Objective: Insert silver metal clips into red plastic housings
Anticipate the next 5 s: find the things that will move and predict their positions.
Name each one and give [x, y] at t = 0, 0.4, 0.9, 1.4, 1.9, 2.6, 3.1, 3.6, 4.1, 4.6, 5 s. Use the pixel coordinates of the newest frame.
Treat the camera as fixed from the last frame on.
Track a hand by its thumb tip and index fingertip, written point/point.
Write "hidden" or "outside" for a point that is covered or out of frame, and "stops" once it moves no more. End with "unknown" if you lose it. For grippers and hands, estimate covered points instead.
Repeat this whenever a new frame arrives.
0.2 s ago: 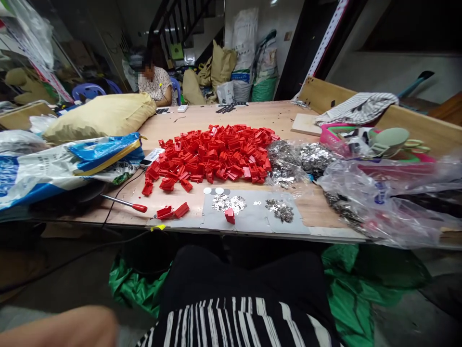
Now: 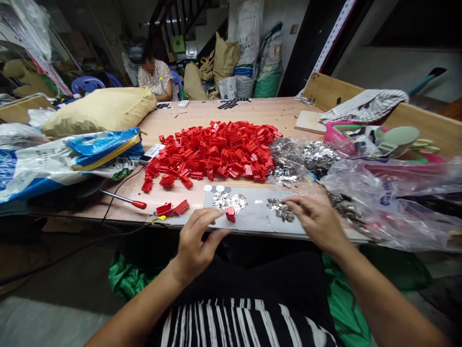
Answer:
red plastic housing: [230, 214] [232, 215] [227, 215] [227, 219] [225, 219] [232, 227] [234, 229] [231, 226] [232, 225] stops
small yellow-handled screwdriver: hidden hidden hidden hidden hidden [249, 224] [254, 227] [257, 230] [259, 232] [264, 232] [268, 231]
left hand: [223, 230]/[222, 212] [240, 222]/[238, 202] [233, 220]/[230, 209] [234, 225]/[228, 211] [233, 225]/[228, 211] [241, 233]/[237, 217] [239, 235]/[238, 220] [238, 233]/[231, 218] [236, 229]/[229, 216] [240, 234]/[238, 216] [237, 229]/[239, 216]
right hand: [286, 205]/[283, 201] [264, 202]/[262, 197] [266, 202]/[265, 199] [263, 201]/[261, 198] [237, 226]/[229, 222] [243, 225]/[240, 225] [242, 228]/[241, 231] [241, 228]/[242, 234] [243, 229]/[242, 229] [243, 236]/[240, 235] [251, 230]/[248, 229]

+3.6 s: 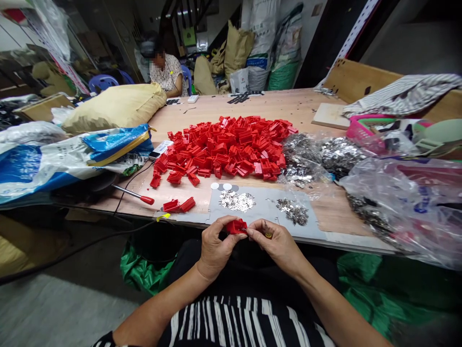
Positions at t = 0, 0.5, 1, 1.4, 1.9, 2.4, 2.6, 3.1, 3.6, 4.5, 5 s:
red plastic housing: [237, 227] [237, 226] [240, 227] [241, 226] [247, 241] [247, 240] [248, 237] [240, 225] [236, 227] [238, 233] [239, 234]
small yellow-handled screwdriver: [265, 232] [267, 235] [272, 235] [276, 235] [274, 234] [271, 234] [269, 234] [264, 236] stops
left hand: [244, 234]/[237, 219] [242, 230]/[236, 215] [246, 236]/[244, 217] [243, 231]/[246, 217] [247, 228]/[247, 233] [247, 230]/[246, 234] [247, 232]/[246, 234] [244, 233]/[247, 232] [245, 238]/[237, 219] [244, 241]/[240, 223] [245, 242]/[241, 224]
right hand: [247, 229]/[249, 235] [249, 230]/[249, 230] [249, 237]/[246, 236] [258, 232]/[254, 231] [256, 232]/[254, 228] [253, 232]/[252, 238] [254, 233]/[253, 237] [255, 236]/[251, 235] [253, 232]/[255, 238] stops

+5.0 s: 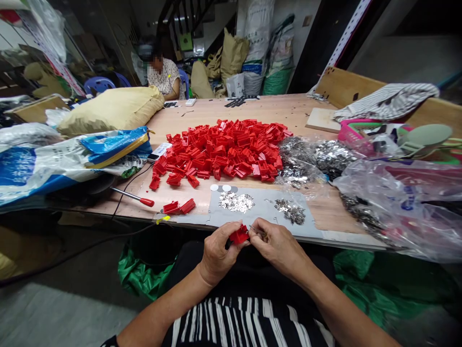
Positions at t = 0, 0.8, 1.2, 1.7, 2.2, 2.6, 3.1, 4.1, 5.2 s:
red plastic housing: [240, 234] [240, 234] [243, 241] [242, 234] [242, 237] [243, 233] [244, 235] [232, 227] [224, 215]
small yellow-handled screwdriver: [261, 234] [261, 230] [264, 232] [272, 230] [267, 232] [272, 232] [272, 232] [267, 222] [259, 200]
left hand: [246, 241]/[242, 224] [247, 242]/[242, 224] [251, 248]/[248, 232] [249, 242]/[241, 224] [253, 247]/[247, 229] [250, 241]/[240, 225] [251, 245]/[240, 228] [237, 233]/[229, 220] [230, 218]/[225, 201]
right hand: [253, 234]/[256, 240] [247, 230]/[255, 236] [246, 235]/[252, 239] [253, 229]/[255, 239] [248, 235]/[254, 241] [254, 232]/[254, 240] [254, 232]/[253, 232] [252, 223]/[251, 219] [254, 201]/[253, 200]

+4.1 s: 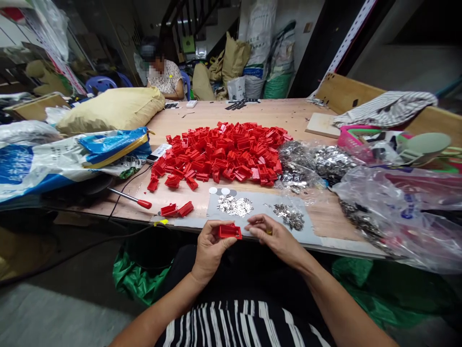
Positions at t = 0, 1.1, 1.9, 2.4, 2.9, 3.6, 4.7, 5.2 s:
red plastic housing: [230, 232] [221, 218] [228, 224] [230, 224] [233, 221] [237, 224] [229, 221] [230, 221]
small yellow-handled screwdriver: [266, 227] [258, 205] [260, 207] [264, 207] [257, 222] [265, 229] [243, 230] [242, 230]
left hand: [235, 238]/[227, 225] [228, 223]/[223, 205] [234, 229]/[228, 212] [236, 229]/[230, 211] [235, 222]/[232, 206] [240, 229]/[237, 209] [236, 229]/[237, 215] [236, 229]/[237, 217]
right hand: [251, 229]/[250, 224] [253, 205]/[252, 204] [254, 208]/[252, 207] [256, 210]/[254, 209] [247, 222]/[245, 224] [254, 231]/[253, 220] [246, 229]/[240, 228] [243, 229]/[237, 227]

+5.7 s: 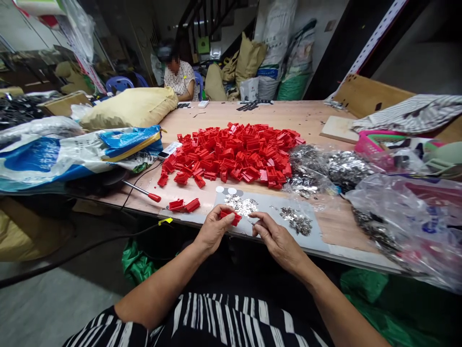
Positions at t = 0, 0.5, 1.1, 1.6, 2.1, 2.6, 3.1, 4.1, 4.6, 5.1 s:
red plastic housing: [230, 217] [236, 224] [216, 208] [202, 198] stops
red plastic housing: hidden hidden hidden hidden [203, 179] [224, 220] [226, 221] [232, 224] stops
red plastic housing: [192, 205] [192, 205] [192, 205] [187, 196] [187, 195] [189, 200] stops
small yellow-handled screwdriver: [254, 225] hidden hidden hidden hidden [244, 220] [247, 222] [254, 225] [257, 227] [258, 229]
left hand: [235, 215]/[232, 211] [231, 214]/[238, 217] [220, 214]/[220, 214] [202, 209]/[202, 197] [206, 215]/[206, 202] [227, 224]/[227, 213] [231, 222]/[224, 214] [233, 229]/[235, 215] [236, 230]/[237, 218] [236, 230]/[237, 219]
right hand: [257, 224]/[249, 215] [247, 229]/[238, 217] [248, 214]/[241, 209] [219, 198]/[214, 190] [206, 185]/[205, 184] [233, 220]/[230, 212] [279, 207]/[280, 209] [246, 225]/[245, 226] [249, 227]/[247, 228] [250, 229]/[248, 229]

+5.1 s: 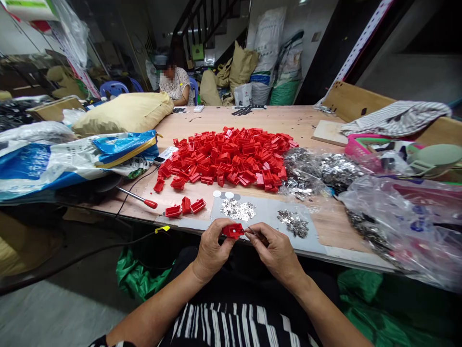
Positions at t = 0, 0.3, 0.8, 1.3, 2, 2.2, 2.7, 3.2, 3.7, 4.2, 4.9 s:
red plastic housing: [233, 231] [233, 232] [235, 232] [237, 238] [236, 240] [236, 239] [238, 244] [240, 234] [241, 243] [234, 237] [229, 228]
small yellow-handled screwdriver: [256, 233] [259, 234] [260, 234] [260, 233] [262, 235] [263, 228] [254, 233] [261, 230] [258, 237] [256, 234] [264, 210]
left hand: [234, 235]/[235, 223] [234, 236]/[235, 224] [240, 238]/[236, 222] [233, 231]/[244, 228] [234, 233]/[241, 225] [233, 231]/[240, 222] [239, 234]/[245, 228] [248, 241]/[249, 226] [246, 250]/[249, 237] [235, 241]/[234, 228] [232, 231]/[227, 218]
right hand: [248, 233]/[247, 233] [251, 232]/[249, 234] [251, 234]/[250, 234] [249, 231]/[244, 229] [249, 237]/[241, 239] [251, 231]/[247, 230] [242, 236]/[251, 236] [248, 232]/[252, 232] [247, 240]/[248, 235] [245, 237]/[244, 233] [256, 212]/[259, 216]

